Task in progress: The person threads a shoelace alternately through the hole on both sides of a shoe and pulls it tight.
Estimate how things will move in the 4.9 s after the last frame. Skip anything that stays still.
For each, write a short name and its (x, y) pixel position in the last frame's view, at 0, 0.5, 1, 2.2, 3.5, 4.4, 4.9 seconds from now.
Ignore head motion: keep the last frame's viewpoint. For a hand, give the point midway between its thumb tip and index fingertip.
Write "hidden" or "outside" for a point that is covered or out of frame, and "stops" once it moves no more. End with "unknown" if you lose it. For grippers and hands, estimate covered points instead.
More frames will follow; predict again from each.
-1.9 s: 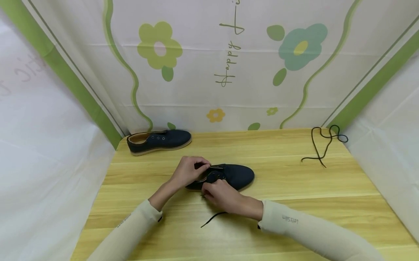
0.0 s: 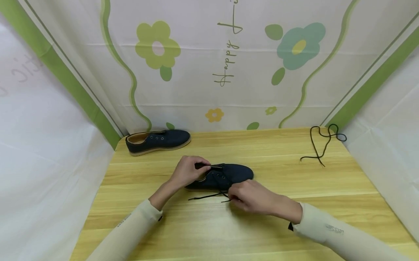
black shoelace: (223, 192) (223, 192) (223, 192) (222, 192) (222, 191) (220, 181) (220, 179)
right hand: (232, 203) (235, 177) (224, 172) (218, 169) (210, 165) (239, 147) (264, 143)

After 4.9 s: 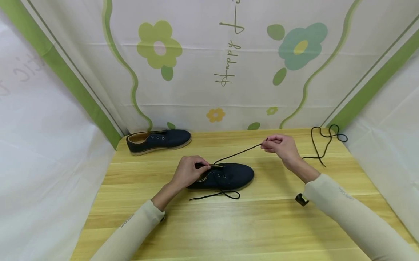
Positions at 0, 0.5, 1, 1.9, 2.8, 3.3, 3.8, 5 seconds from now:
navy blue shoe: (223, 177) (222, 177) (222, 177) (222, 176) (221, 177) (221, 177) (220, 176) (228, 144)
black shoelace: (221, 179) (221, 178) (221, 178) (221, 178) (223, 185) (222, 189) (223, 189) (231, 157)
left hand: (211, 168) (210, 168) (210, 168) (209, 168) (200, 182) (199, 183) (196, 179) (207, 145)
right hand: (265, 143) (284, 143) (295, 143) (261, 152) (243, 174) (240, 173) (240, 176) (246, 144)

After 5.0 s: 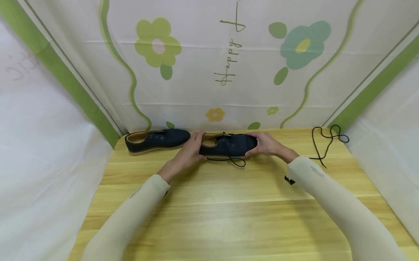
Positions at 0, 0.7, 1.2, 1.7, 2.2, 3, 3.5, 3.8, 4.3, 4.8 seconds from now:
navy blue shoe: (228, 145) (233, 135) stops
navy blue shoe: (158, 141) (158, 141) (158, 141) (158, 141) (158, 141) (157, 140) (158, 140) (157, 141) (155, 145) (162, 149)
black shoelace: (231, 157) (234, 147) stops
left hand: (207, 145) (214, 134) (214, 134) (207, 135) (173, 136) (132, 138) (132, 141) (131, 142) (128, 145) (135, 151)
right hand: (246, 144) (250, 134) (250, 134) (236, 128) (199, 137) (180, 140) (182, 139) (181, 139) (182, 141) (193, 146)

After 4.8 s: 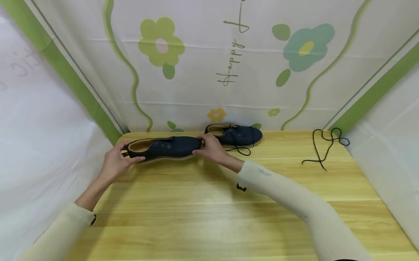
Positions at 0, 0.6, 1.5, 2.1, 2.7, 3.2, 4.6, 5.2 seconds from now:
navy blue shoe: (164, 148) (197, 156) (217, 175) (218, 177) (219, 177) (219, 177) (224, 177) (225, 177)
black shoelace: (330, 145) (330, 145) (330, 145) (330, 145) (330, 145) (330, 145) (325, 142) (317, 148)
left hand: (136, 150) (167, 158) (189, 179) (191, 180) (197, 174) (208, 177) (222, 179) (222, 179)
right hand: (194, 145) (228, 156) (248, 175) (249, 179) (265, 171) (294, 159) (292, 164) (262, 176)

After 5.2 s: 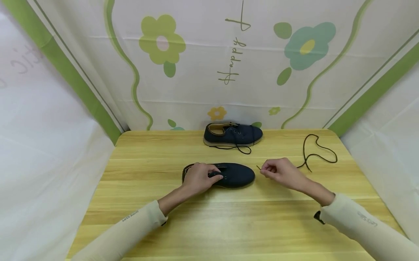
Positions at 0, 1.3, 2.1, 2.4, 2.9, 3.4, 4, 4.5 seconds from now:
black shoelace: (318, 146) (301, 154) (302, 154) (302, 155) (301, 155) (297, 156) (270, 178) (262, 169)
right hand: (263, 174) (229, 188) (228, 183) (226, 181) (225, 178) (231, 166) (259, 148) (286, 143)

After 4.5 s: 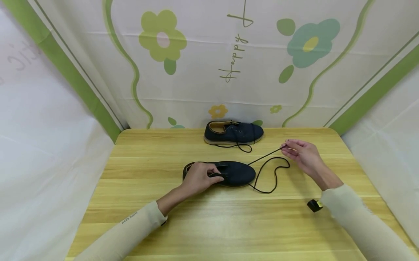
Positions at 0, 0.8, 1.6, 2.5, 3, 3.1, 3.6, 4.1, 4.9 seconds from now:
black shoelace: (263, 168) (258, 172) (259, 174) (255, 182) (253, 183) (253, 184) stops
left hand: (222, 180) (222, 179) (213, 161) (221, 163) (220, 160) stops
right hand: (288, 142) (316, 139) (289, 134) (244, 158) (233, 161) (231, 162) (227, 165) (225, 165) (224, 161)

